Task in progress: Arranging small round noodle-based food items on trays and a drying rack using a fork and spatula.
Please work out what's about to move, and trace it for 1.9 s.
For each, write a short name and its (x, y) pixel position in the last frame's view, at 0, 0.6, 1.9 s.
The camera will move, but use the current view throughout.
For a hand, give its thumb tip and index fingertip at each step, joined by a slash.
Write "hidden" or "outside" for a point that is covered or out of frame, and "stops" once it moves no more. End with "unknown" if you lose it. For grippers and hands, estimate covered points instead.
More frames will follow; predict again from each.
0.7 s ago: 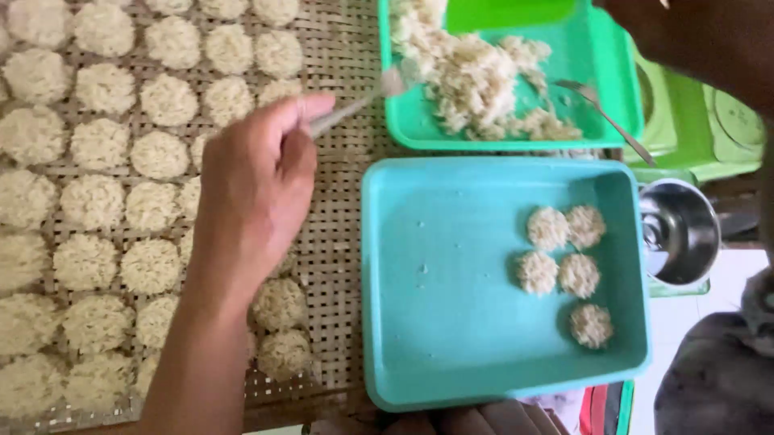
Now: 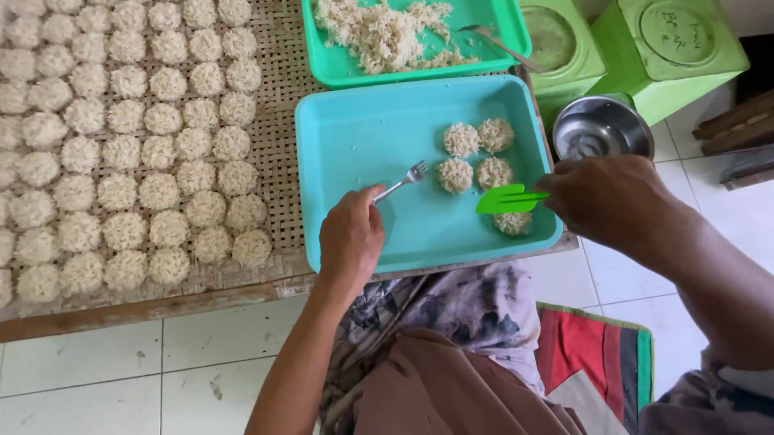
small metal fork: (399, 184) (389, 183) (395, 201)
green plastic spatula: (513, 198) (479, 156) (470, 162)
left hand: (371, 209)/(380, 189) (357, 210)/(370, 194) (366, 225)/(378, 209)
right hand: (554, 200)/(548, 192) (524, 158)/(521, 155) (513, 161)/(511, 162)

